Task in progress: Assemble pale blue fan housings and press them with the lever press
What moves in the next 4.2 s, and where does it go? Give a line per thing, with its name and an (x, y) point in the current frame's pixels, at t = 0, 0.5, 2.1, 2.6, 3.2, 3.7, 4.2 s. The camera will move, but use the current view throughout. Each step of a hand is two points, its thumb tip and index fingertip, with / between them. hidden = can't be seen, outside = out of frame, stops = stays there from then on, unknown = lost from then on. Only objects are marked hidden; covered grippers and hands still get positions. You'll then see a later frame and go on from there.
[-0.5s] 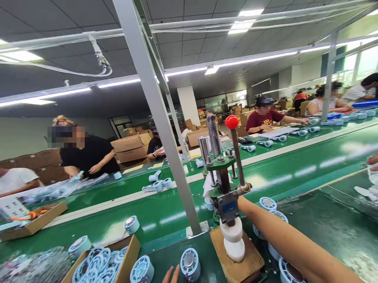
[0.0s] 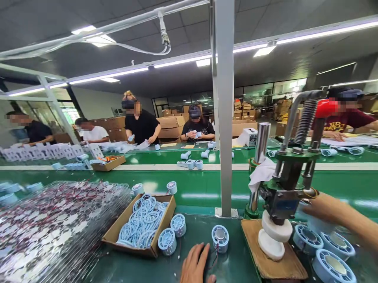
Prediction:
pale blue fan housing with wires: hidden hidden (217, 232) (236, 275) outside outside (243, 279)
pale blue grille ring: hidden hidden (171, 215) (210, 270) (213, 271) (221, 267) (241, 277)

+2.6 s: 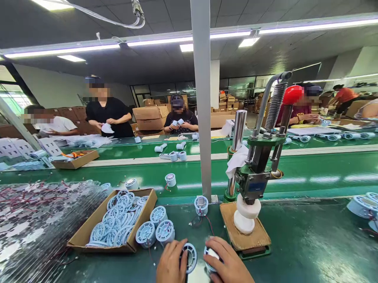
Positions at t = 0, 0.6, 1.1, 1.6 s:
pale blue fan housing with wires: (211, 258) (228, 276) (220, 265) (217, 260)
pale blue grille ring: (188, 258) (192, 258) (198, 253) (216, 258)
left hand: (187, 249)/(189, 242) (192, 269)/(189, 237) (200, 261)/(191, 230) (219, 270)/(209, 236)
right hand: (210, 268)/(204, 259) outside/(218, 261) outside/(216, 245) (220, 273)/(222, 240)

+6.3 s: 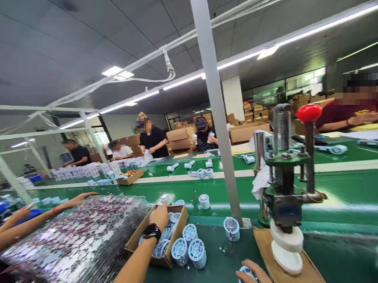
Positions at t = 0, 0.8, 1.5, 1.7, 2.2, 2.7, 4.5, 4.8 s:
press lever with red ball knob: (309, 113) (309, 113) (309, 113) (309, 113) (309, 113) (309, 113) (298, 111) (309, 108)
pale blue fan housing with wires: hidden outside outside outside outside outside (285, 250) (285, 250)
pale blue grille ring: hidden hidden (240, 272) outside outside outside (285, 245) (285, 245)
pale blue fan housing with wires: (204, 201) (204, 201) (204, 201) (204, 201) (204, 201) (204, 201) (204, 201) (208, 208)

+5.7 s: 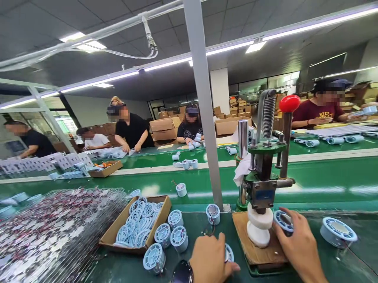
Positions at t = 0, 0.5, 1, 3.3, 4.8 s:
pale blue fan housing with wires: (283, 222) (325, 232) stops
pale blue grille ring: (284, 220) (327, 228) stops
pale blue fan housing with wires: (227, 255) (233, 247) (239, 271) (233, 246) (258, 233)
pale blue grille ring: hidden hidden hidden (233, 244) (258, 228)
left hand: (236, 271)/(222, 248) (143, 221)/(146, 222) unknown
right hand: (276, 222)/(279, 211) (270, 256)/(254, 238) outside/(232, 253) (322, 86)/(308, 63) unknown

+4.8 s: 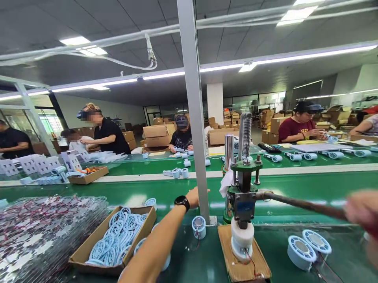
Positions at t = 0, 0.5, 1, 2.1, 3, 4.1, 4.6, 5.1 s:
pale blue fan housing with wires: hidden (177, 221) (205, 262) (208, 243) outside outside outside hidden
pale blue grille ring: hidden hidden hidden (153, 205) outside outside outside hidden

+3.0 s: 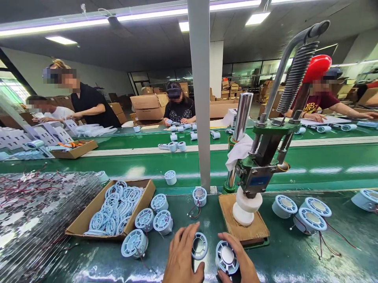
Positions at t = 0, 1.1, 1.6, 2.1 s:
pale blue fan housing with wires: (227, 257) (223, 252) (222, 250) hidden
pale blue grille ring: (198, 246) (222, 249) (222, 247) hidden
left hand: (198, 265)/(198, 226) (218, 270)/(221, 225) (219, 263)/(220, 225) unknown
right hand: (225, 265)/(224, 237) (228, 262)/(232, 229) (225, 261)/(230, 228) (302, 175)/(294, 138)

